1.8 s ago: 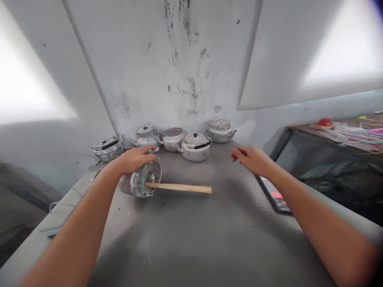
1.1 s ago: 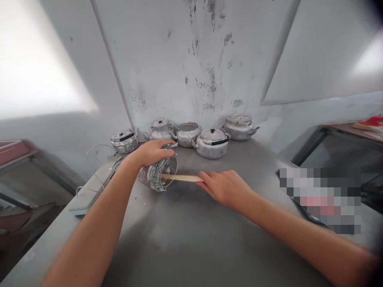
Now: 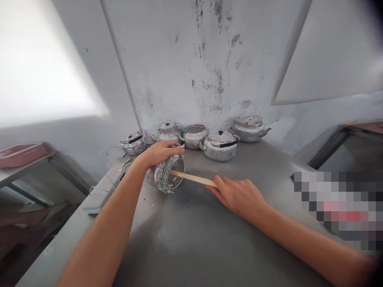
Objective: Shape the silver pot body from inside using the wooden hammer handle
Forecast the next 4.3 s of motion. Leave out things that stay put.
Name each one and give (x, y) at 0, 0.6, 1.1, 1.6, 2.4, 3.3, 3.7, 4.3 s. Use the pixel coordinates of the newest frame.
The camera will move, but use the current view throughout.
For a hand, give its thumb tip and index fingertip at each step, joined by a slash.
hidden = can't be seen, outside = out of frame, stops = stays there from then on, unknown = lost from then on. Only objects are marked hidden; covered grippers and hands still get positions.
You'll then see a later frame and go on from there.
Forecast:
hammer with wooden handle: (199, 179) (200, 178) (200, 176) (200, 175) (199, 174) (200, 176) (201, 175) (202, 172)
left hand: (184, 150)/(183, 150) (183, 150)/(181, 150) (180, 151)/(181, 152) (180, 151)/(181, 153) (181, 150)/(181, 151) (182, 150)/(182, 150) (181, 150)/(181, 151) (178, 153)/(182, 157)
right hand: (209, 186)/(219, 188) (210, 184)/(221, 186) (209, 184)/(221, 186) (210, 183)/(220, 184) (209, 183)/(219, 184) (208, 182)/(218, 183) (210, 179)/(220, 180) (212, 179)/(222, 181)

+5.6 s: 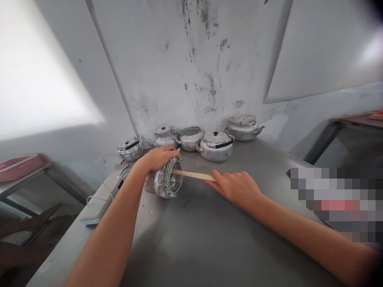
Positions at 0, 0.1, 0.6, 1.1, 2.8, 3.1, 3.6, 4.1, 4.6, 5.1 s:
dented silver teapot with green-wrapped handle: (162, 177) (163, 177) (163, 176) (163, 176) (163, 176) (164, 175) (155, 172) (156, 174) (161, 176) (161, 177)
hammer with wooden handle: (199, 175) (198, 179) (198, 180) (200, 178) (199, 177) (201, 175) (222, 155) (222, 184) (216, 187) (215, 190)
left hand: (173, 157)/(179, 160) (172, 157)/(179, 159) (175, 155)/(179, 159) (172, 156)/(179, 159) (173, 157)/(180, 159) (175, 157)/(180, 159) (158, 148)/(161, 150) (153, 154)/(152, 152) (153, 168)/(156, 160) (156, 173)/(164, 168)
right hand: (208, 182)/(219, 181) (207, 182)/(218, 182) (206, 183)/(217, 182) (209, 181)/(219, 181) (208, 182)/(218, 181) (209, 182)/(219, 181) (229, 163)/(237, 169) (226, 165)/(237, 171) (225, 172)/(234, 178) (225, 175)/(231, 181)

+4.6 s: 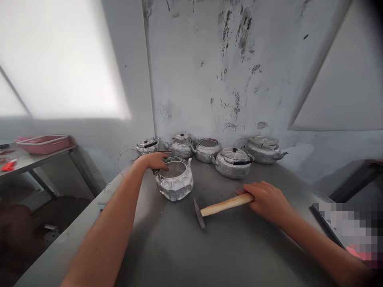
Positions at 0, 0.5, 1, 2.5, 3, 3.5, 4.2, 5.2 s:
dented silver teapot with green-wrapped handle: (175, 180) (177, 182) hidden (175, 170) (178, 168) (178, 167) (185, 173) (182, 166)
left hand: (169, 171)/(171, 164) (175, 176)/(182, 174) unknown
right hand: (241, 191)/(249, 200) (240, 194)/(246, 202) (237, 196)/(247, 204) (244, 199)/(244, 205) stops

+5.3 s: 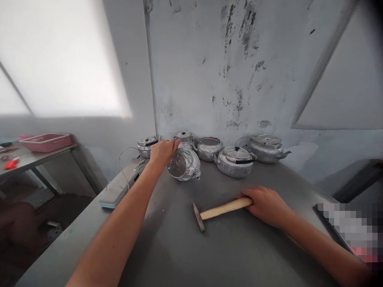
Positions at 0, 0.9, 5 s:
left hand: (179, 142)/(173, 149) (178, 152)/(180, 147) unknown

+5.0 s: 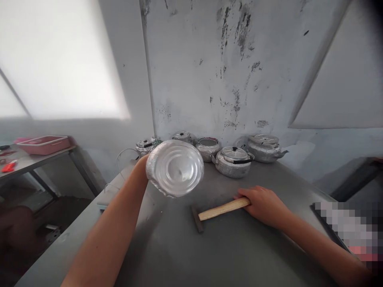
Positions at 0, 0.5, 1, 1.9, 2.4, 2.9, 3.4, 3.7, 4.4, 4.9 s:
dented silver teapot with green-wrapped handle: hidden hidden hidden (191, 175) (178, 170) (182, 173) (179, 177) (179, 177) (178, 180) (177, 181)
hammer with wooden handle: (227, 207) (227, 207) (226, 207) (227, 207) (227, 208) (228, 197) (216, 188) (209, 192) stops
right hand: (238, 196)/(246, 205) (241, 198)/(243, 204) (242, 198)/(244, 204) (244, 199)/(243, 203) (245, 199)/(243, 203) (241, 199)/(244, 207) (230, 197)/(243, 211) (227, 202)/(235, 208) (241, 202)/(208, 191) (238, 202)/(211, 190)

